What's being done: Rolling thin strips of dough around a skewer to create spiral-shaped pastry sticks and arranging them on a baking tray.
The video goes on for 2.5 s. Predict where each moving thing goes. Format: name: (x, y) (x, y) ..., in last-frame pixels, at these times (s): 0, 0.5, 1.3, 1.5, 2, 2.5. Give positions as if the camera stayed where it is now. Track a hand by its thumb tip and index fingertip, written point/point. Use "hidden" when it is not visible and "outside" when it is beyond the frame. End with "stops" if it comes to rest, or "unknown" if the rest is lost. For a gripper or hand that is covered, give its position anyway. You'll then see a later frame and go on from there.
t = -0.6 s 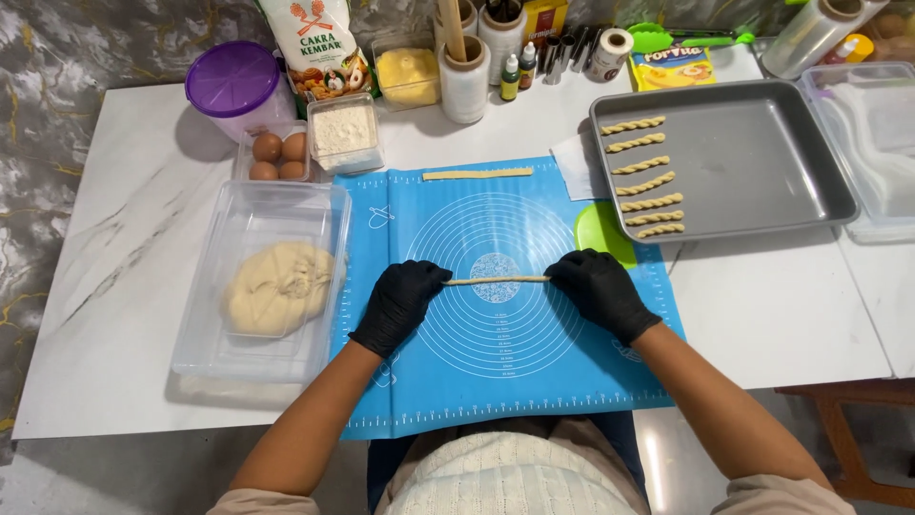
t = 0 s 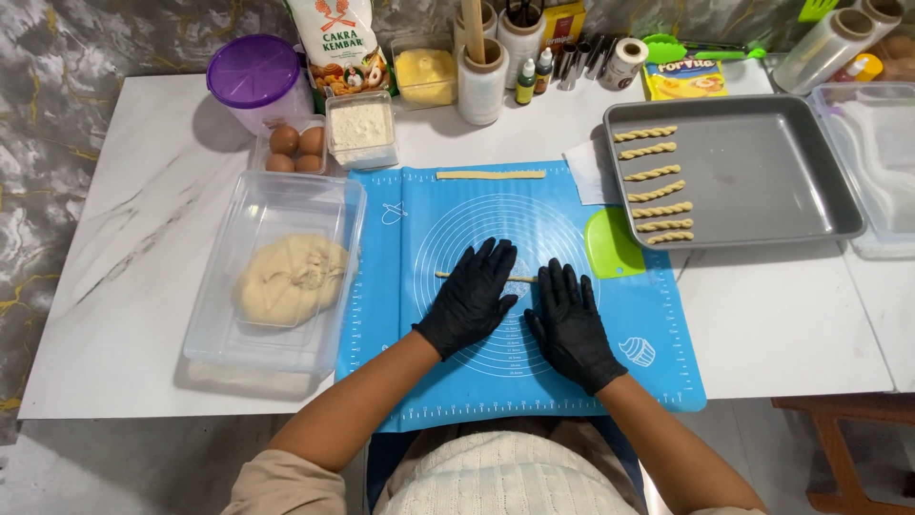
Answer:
thin strip of dough: (518, 279) (519, 279) (484, 266) (484, 263) (478, 255) (500, 252)
left hand: (516, 295)/(516, 250) (520, 330)/(515, 282) (475, 335)/(450, 285) (470, 330)/(446, 281) (467, 335)/(448, 292) (443, 300)/(439, 269)
right hand: (527, 313)/(539, 271) (526, 287)/(532, 248) (510, 236)/(509, 194) (502, 226)/(502, 183) (493, 204)/(496, 161) (546, 215)/(540, 193)

